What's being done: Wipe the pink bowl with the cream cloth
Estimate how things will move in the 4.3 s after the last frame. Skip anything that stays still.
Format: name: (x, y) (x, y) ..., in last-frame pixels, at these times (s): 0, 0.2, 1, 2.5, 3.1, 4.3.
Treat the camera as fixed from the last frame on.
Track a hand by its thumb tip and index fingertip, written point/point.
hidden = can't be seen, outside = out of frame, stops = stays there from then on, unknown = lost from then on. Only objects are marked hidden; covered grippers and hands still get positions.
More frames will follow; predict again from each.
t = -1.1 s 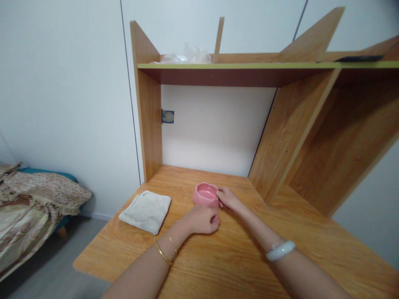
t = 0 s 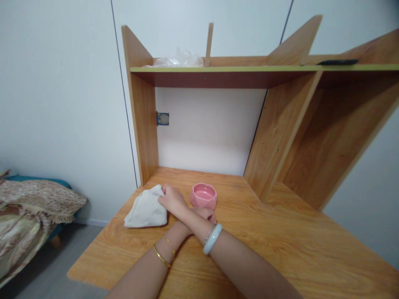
cream cloth: (148, 209) (183, 183) (248, 206) (280, 179) (264, 208) hidden
left hand: (211, 224)/(211, 226) (213, 223)/(213, 224) (214, 222)/(211, 226) (213, 223)/(211, 226) (213, 207)/(210, 217) (186, 185)/(186, 194)
right hand: (162, 200)/(162, 195) (190, 176)/(190, 173) (257, 198)/(257, 196) (300, 146)/(298, 148) (254, 174)/(253, 173) unknown

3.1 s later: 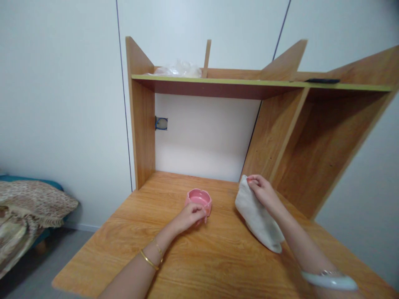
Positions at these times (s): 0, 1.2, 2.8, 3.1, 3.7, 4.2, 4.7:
pink bowl: (199, 201) (199, 201) (212, 202) (213, 203) (216, 204) (219, 203) (219, 207)
cream cloth: (257, 216) hidden (229, 229) (230, 231) (227, 229) (227, 232) (230, 231)
left hand: (207, 213)/(203, 224) (181, 190)/(181, 199) (212, 211)/(203, 197) unknown

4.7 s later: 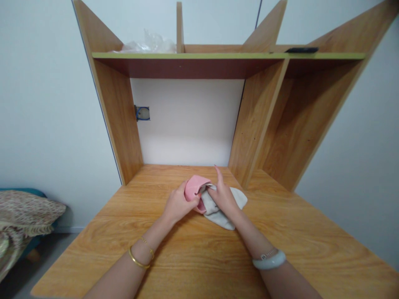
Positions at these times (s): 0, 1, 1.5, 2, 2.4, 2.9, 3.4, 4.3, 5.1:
right hand: (209, 187)/(216, 168) (208, 189)/(218, 170) (209, 187)/(215, 172) (204, 191)/(210, 176) (206, 190)/(213, 174) (207, 187)/(213, 175) (207, 191)/(218, 174) (205, 194)/(213, 177) (204, 194)/(211, 179)

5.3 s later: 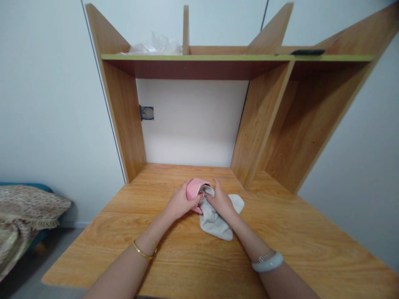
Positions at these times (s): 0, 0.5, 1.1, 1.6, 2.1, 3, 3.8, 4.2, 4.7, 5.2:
pink bowl: (198, 192) (198, 192) (198, 192) (199, 193) (201, 191) (200, 191) (201, 191) (200, 193) (199, 183) (201, 185)
left hand: (201, 196)/(193, 181) (200, 196)/(192, 181) (201, 196)/(192, 181) (201, 202)/(194, 182) (206, 202)/(190, 177) (206, 207)/(195, 186) (206, 206)/(196, 185) (206, 206)/(195, 182) (202, 195)/(191, 177) (204, 199)/(196, 186)
right hand: (206, 194)/(213, 179) (206, 194)/(213, 178) (206, 194)/(213, 180) (211, 190)/(219, 173) (211, 191)/(217, 176) (211, 192)/(217, 178) (208, 194)/(220, 180) (211, 191)/(219, 174) (212, 186)/(219, 173) (206, 190)/(214, 176)

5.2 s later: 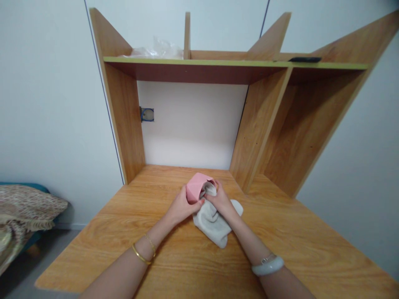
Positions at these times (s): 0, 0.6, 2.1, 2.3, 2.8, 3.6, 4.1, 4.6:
left hand: (203, 202)/(195, 189) (198, 194)/(192, 184) (196, 193)/(189, 181) (201, 196)/(193, 181) (203, 203)/(195, 187) (199, 194)/(190, 182) (203, 201)/(197, 187) (201, 196)/(192, 185)
right hand: (205, 193)/(213, 178) (208, 191)/(212, 178) (209, 192)/(217, 175) (211, 189)/(219, 176) (203, 193)/(213, 181) (209, 191)/(217, 177) (210, 186)/(219, 171) unknown

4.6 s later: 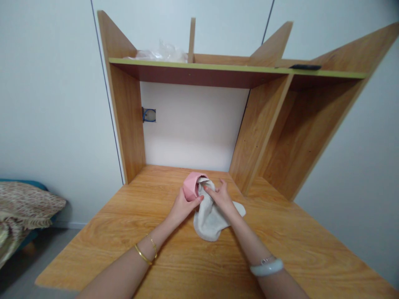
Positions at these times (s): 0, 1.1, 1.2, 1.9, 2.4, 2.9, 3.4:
left hand: (201, 197)/(193, 186) (200, 199)/(190, 190) (200, 199)/(190, 191) (203, 204)/(192, 194) stops

